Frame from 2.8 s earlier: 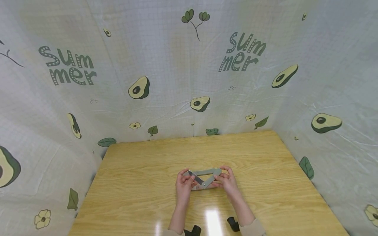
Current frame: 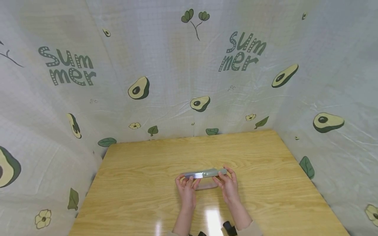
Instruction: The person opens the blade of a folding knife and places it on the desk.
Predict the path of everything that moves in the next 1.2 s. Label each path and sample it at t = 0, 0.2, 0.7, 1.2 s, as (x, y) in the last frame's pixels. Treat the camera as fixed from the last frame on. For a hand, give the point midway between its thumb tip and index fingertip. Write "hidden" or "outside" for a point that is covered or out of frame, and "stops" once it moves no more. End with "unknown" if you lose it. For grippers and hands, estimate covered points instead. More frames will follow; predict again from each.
green-handled folding knife: (204, 174) (203, 175) (204, 176) (203, 189)
left hand: (189, 178) (186, 179) (186, 181) (185, 197)
right hand: (223, 172) (224, 171) (225, 177) (225, 193)

